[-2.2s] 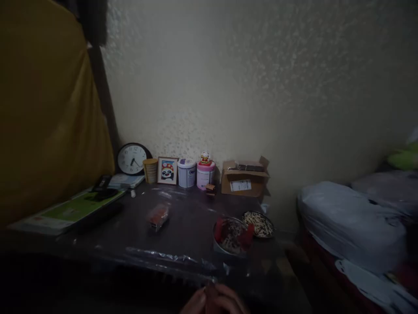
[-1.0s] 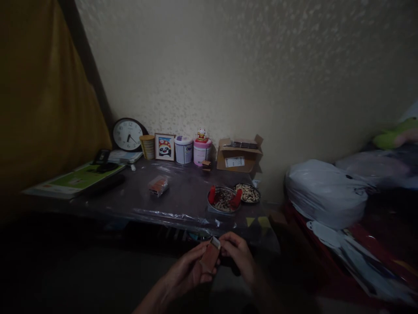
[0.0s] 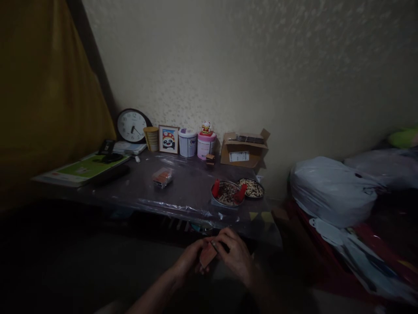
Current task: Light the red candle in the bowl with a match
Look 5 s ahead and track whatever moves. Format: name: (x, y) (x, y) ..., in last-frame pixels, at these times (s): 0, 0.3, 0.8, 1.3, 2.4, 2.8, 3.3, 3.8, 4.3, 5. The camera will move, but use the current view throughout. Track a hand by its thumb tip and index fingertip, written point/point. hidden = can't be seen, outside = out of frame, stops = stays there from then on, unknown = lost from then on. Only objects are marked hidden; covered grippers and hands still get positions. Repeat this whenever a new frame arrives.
brown matchbox: (208, 255) (207, 256) (206, 257) (206, 258) (206, 252) (207, 254) (206, 243) (204, 238) (205, 239) (208, 258)
left hand: (208, 243)/(217, 239) (208, 246)/(217, 242) (207, 246)/(217, 246) (208, 248)/(217, 250) (206, 241)/(214, 238) (208, 244)/(217, 240) (203, 235)/(210, 227) (201, 231)/(205, 221) (202, 232)/(207, 222) (209, 245)/(217, 242)
right hand: (217, 241)/(211, 243) (217, 243)/(212, 247) (218, 245)/(213, 249) (216, 247)/(213, 252) (221, 248)/(213, 250) (217, 241)/(216, 244) (221, 231)/(220, 232) (207, 251)/(210, 228) (210, 245)/(212, 229) (218, 249)/(215, 254)

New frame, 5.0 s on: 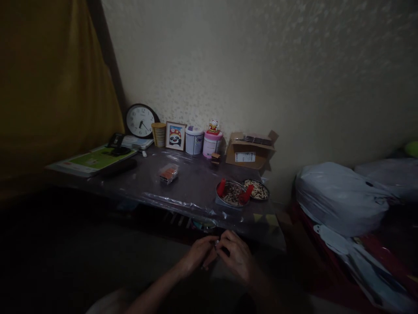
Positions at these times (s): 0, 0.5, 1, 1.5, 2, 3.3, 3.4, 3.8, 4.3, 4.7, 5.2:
brown matchbox: (210, 256) (208, 244) (209, 239) (209, 241) (214, 231) (213, 224) (213, 223) (213, 221) stops
left hand: (212, 243)/(220, 241) (207, 235)/(214, 228) (207, 232)/(212, 223) unknown
right hand: (221, 248)/(218, 253) (218, 241)/(217, 236) (212, 252)/(213, 229) (211, 251)/(211, 233) (217, 236)/(216, 228) (228, 219)/(225, 218) (227, 222)/(222, 220) (226, 225)/(222, 223) (229, 224)/(222, 222) (233, 217)/(230, 218) (227, 223)/(221, 222)

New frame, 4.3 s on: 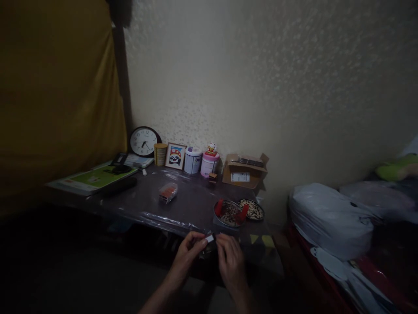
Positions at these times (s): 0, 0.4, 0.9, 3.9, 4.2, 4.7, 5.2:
brown matchbox: (209, 240) (209, 239) (209, 239) hidden (196, 227) stops
wooden match: (216, 238) (223, 234) (215, 238) (226, 202) stops
right hand: (226, 245)/(220, 242) (230, 237)/(227, 239) (224, 244)/(219, 242) (230, 206)/(229, 205) stops

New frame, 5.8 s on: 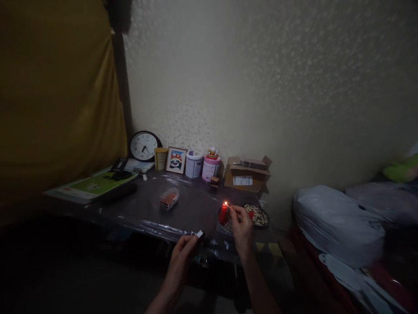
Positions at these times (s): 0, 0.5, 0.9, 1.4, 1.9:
wooden match: (229, 206) (237, 206) (279, 224) (272, 221) hidden
right hand: (232, 209)/(231, 209) (244, 210)/(245, 210) (280, 221)/(282, 226) (274, 219)/(274, 224) (273, 217)/(274, 222)

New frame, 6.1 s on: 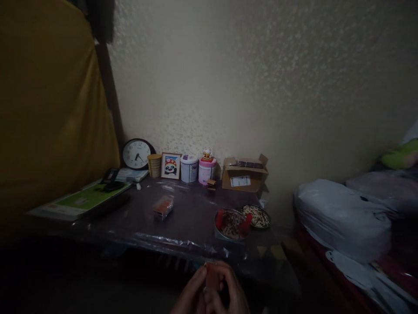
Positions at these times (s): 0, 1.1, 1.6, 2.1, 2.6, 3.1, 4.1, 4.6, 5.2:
brown matchbox: (212, 278) (217, 292) (210, 296) (210, 312) outside outside (213, 310) (212, 302) (210, 293)
left hand: (205, 268)/(216, 269) (211, 279)/(223, 282) (209, 286)/(218, 276) (210, 299)/(220, 295) unknown
right hand: (211, 284)/(210, 270) (225, 271)/(225, 279) (223, 276)/(222, 281) (222, 293)/(220, 301) outside outside (226, 294)/(225, 300) (225, 288)/(219, 292) (225, 270)/(226, 274)

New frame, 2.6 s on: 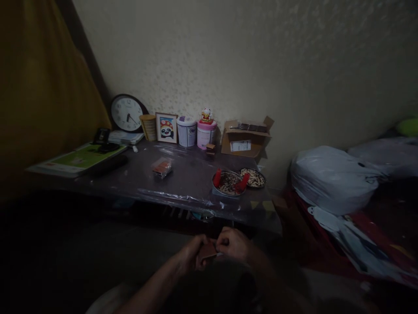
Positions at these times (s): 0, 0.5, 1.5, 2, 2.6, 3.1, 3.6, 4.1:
brown matchbox: (208, 251) (208, 252) (210, 243) (210, 238) (208, 232) (201, 225) (206, 220) (209, 217)
right hand: (219, 248)/(216, 249) (220, 248)/(217, 250) (221, 233)/(220, 237) (221, 229)/(216, 232) (221, 217)/(222, 220) (207, 234)/(205, 218) (209, 226)/(209, 216) (218, 220)/(216, 212)

